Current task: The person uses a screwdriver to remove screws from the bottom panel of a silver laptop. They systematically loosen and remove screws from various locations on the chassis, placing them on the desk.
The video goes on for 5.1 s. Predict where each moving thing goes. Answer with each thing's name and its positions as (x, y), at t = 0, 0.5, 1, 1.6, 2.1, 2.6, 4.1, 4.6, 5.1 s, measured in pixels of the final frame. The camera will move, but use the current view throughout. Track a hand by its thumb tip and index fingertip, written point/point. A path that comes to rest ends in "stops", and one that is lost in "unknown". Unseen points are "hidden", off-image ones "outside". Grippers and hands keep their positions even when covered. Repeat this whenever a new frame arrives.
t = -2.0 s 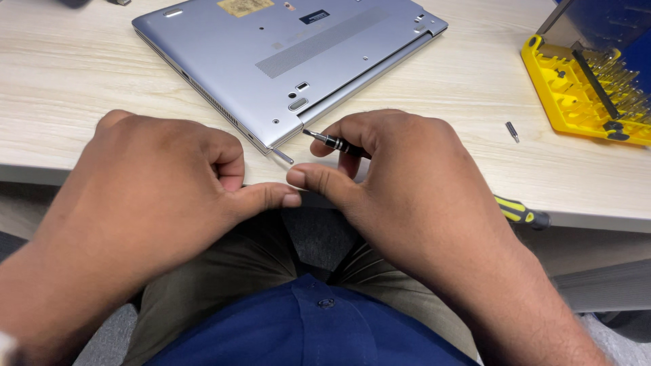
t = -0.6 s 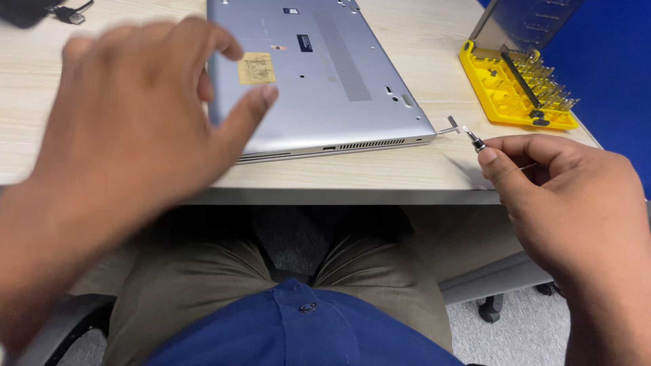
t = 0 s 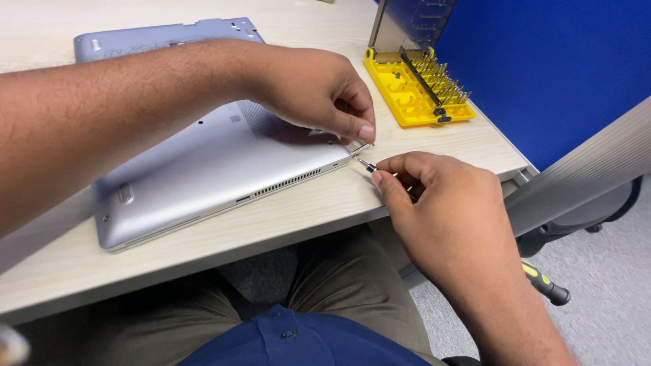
thin metal screwdriver shaft with black collar: (372, 169) (366, 174) (427, 136) (394, 138) (383, 112) (321, 56) (168, 84) (204, 107) (306, 95)
yellow and black screwdriver handle: (541, 282) (541, 282) (541, 282) (541, 282) (541, 282) (541, 282) (541, 282) (287, 279) (391, 172)
small flat screwdriver bit: (360, 148) (352, 153) (351, 156) (350, 161) (334, 172) hidden (332, 175) stops
left hand: (367, 139)/(351, 139) (364, 148)/(347, 141) (366, 155)/(342, 150) (356, 158)/(339, 155) (341, 169)/(328, 168) (318, 185)/(306, 185) (121, 19)/(174, 60) (194, 40)/(218, 76) (306, 104)/(293, 117)
right hand: (372, 177)/(384, 167) (373, 184)/(380, 175) (380, 150)/(394, 129) (362, 169)/(381, 153) (392, 130)/(397, 135) (327, 59)/(335, 74) (365, 234)/(365, 229) (288, 284)/(292, 275) (386, 180)/(368, 168)

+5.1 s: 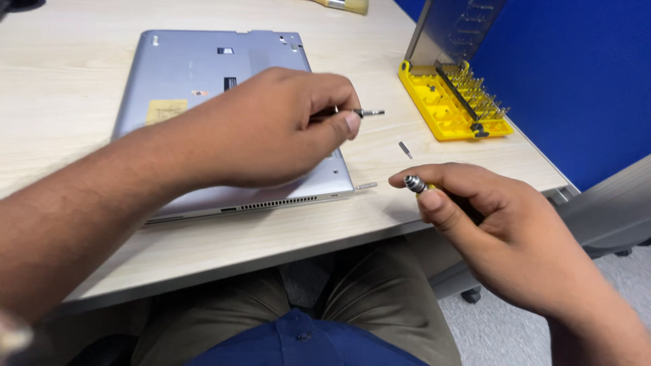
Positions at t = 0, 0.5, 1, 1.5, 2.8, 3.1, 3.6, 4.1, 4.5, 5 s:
silver laptop: (219, 97) (219, 97) (219, 97) (206, 103) (197, 86) stops
thin metal screwdriver shaft with black collar: (356, 113) (311, 111) (266, 44) (82, 135) (221, 51) (226, 52) (236, 54) (254, 75) (304, 168) (299, 170)
yellow and black screwdriver handle: (442, 198) (441, 171) (447, 177) (355, 183) (304, 35) (309, 68) (327, 97) (346, 114) (392, 153) (392, 159)
left hand: (356, 122)/(339, 133) (325, 116)/(304, 141) (254, 53)/(235, 90) (152, 224)/(69, 164) (243, 83)/(216, 81) (244, 66)/(231, 100) (243, 70)/(252, 48) (250, 87)/(251, 91) (305, 185)/(307, 161) (297, 188)/(306, 157)
right hand: (423, 201)/(404, 187) (396, 173)/(401, 166) (386, 196)/(397, 176) (299, 206)/(305, 146) (288, 35)/(276, 23) (298, 79)/(289, 60) (321, 99)/(315, 77) (349, 128)/(349, 104) (383, 166)/(377, 154) (383, 178)/(379, 164)

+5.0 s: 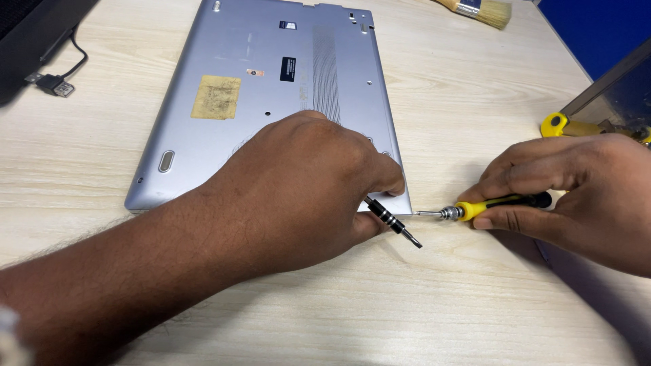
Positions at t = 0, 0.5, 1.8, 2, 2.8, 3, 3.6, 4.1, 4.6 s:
thin metal screwdriver shaft with black collar: (379, 210) (375, 206) (416, 232) (402, 214) (157, 57) (157, 79) (361, 253) (385, 285) (346, 249)
yellow and black screwdriver handle: (490, 205) (481, 206) (480, 215) (478, 214) (458, 218) (454, 218) (446, 207) stops
small flat screwdriver bit: (427, 213) (419, 205) hidden hidden (412, 225) (405, 228) (403, 227) (403, 231) (406, 234)
left hand: (374, 234)/(390, 194) (379, 233)/(378, 199) (422, 234)/(400, 225) (420, 209)/(420, 181) (144, 82)/(125, 96) (162, 94)/(126, 96) (353, 272)/(376, 263) (375, 333)/(397, 307) (367, 222)/(341, 179)
right hand: (479, 232)/(473, 209) (473, 226)/(468, 204) (459, 230)/(459, 209) (454, 234)/(463, 206) (461, 225)/(462, 218) (448, 228)/(453, 217) (436, 213)/(444, 202) (434, 212)/(445, 203) (436, 210)/(435, 197)

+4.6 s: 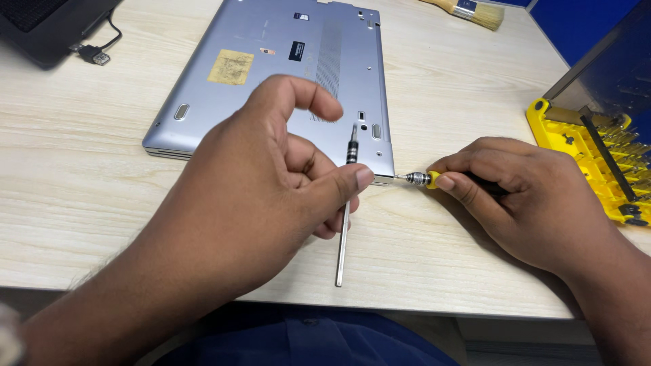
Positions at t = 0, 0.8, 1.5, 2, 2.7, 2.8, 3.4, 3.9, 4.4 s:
silver laptop: (286, 67) (286, 67) (286, 67) (286, 67) (286, 67) (286, 67) (272, 63) (269, 61) (267, 59)
thin metal screwdriver shaft with black collar: (347, 203) (356, 255) (316, 251) (338, 253) (325, 223) (323, 219) (311, 192) (308, 189) (296, 211)
yellow and black screwdriver handle: (448, 181) (447, 181) (447, 181) (448, 181) (446, 182) (442, 181) (423, 187) (419, 189) (417, 188)
small flat screwdriver bit: (401, 177) (400, 177) (402, 176) (402, 175) (400, 177) (396, 175) (372, 176) (365, 177) (365, 179)
left hand: (368, 174)/(347, 141) (372, 220)/(368, 215) (326, 219)/(329, 211) (357, 219)/(358, 213) (351, 218)/(348, 212) (351, 214)/(348, 208) (318, 217)/(271, 264) (311, 202)/(273, 271) (318, 216)/(269, 247)
right hand: (436, 186)/(436, 177) (434, 187)/(439, 178) (438, 186)/(440, 179) (431, 184)/(439, 177) (436, 188)/(436, 178) (432, 186)/(433, 176) (411, 191)/(419, 181) (403, 198)/(410, 185) (402, 198)/(410, 185)

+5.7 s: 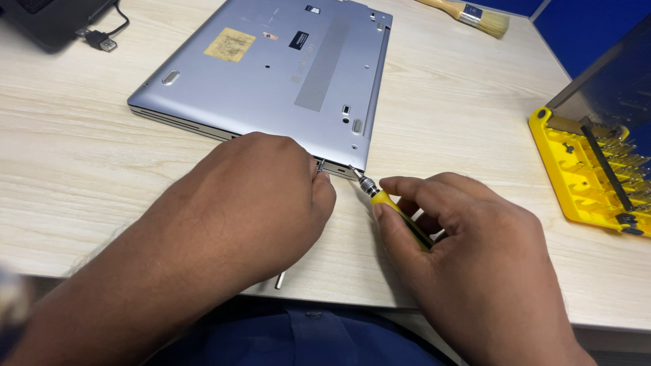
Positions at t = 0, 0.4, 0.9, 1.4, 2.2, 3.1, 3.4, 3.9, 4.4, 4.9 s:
thin metal screwdriver shaft with black collar: (303, 213) (308, 264) (305, 269) (318, 178) (264, 168) (224, 150) (196, 239) (203, 241) (205, 245) (189, 258)
yellow and black screwdriver handle: (399, 218) (392, 211) (383, 208) (379, 207) (379, 210) (379, 210) (379, 211) (377, 215) (445, 175) (422, 173)
small flat screwdriver bit: (356, 173) (355, 168) (354, 167) (350, 167) (351, 167) (349, 166) (349, 168) (345, 173) (416, 123) (395, 124)
left hand: (320, 183)/(291, 225) (336, 186)/(295, 217) (341, 185)/(297, 214) (323, 186)/(288, 208) (267, 178)/(231, 218) (225, 167)/(187, 220) (223, 162)/(186, 219) (228, 158)/(194, 215) (230, 163)/(196, 219) (229, 168)/(189, 229)
right hand: (382, 214)/(389, 189) (372, 209)/(384, 186) (363, 202)/(378, 184) (359, 205)/(376, 189) (361, 207)/(377, 193) (360, 207)/(377, 192) (362, 208)/(378, 197) (360, 215)/(375, 202) (382, 182)/(423, 169) (369, 183)/(400, 195)

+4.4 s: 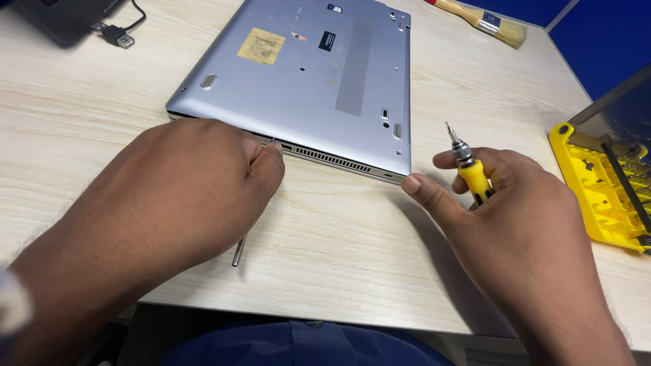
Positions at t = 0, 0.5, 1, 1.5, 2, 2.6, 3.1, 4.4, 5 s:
thin metal screwdriver shaft with black collar: (241, 247) (228, 260) (266, 153) (239, 163) (128, 199) (133, 104) (116, 109) (110, 99) (97, 103)
yellow and black screwdriver handle: (478, 185) (455, 182) (458, 185) (457, 182) (460, 182) (469, 182) (545, 212) (543, 193) (508, 168)
small flat screwdriver bit: (451, 132) (429, 132) (434, 131) (433, 131) (435, 131) (452, 122) (557, 123) (496, 113) (475, 114)
left hand: (267, 165)/(232, 220) (267, 171)/(227, 231) (258, 174)/(203, 234) (234, 173)/(192, 224) (166, 140)/(140, 187) (141, 37)/(162, 102) (110, 29)/(142, 104) (95, 33)/(122, 86) (94, 34)/(115, 96)
right hand: (415, 190)/(452, 178) (401, 189)/(430, 203) (402, 187)/(428, 193) (401, 182)/(427, 189) (404, 184)/(427, 192) (423, 171)/(437, 207) (511, 172)/(476, 173) (491, 161)/(482, 185) (445, 159)/(468, 205)

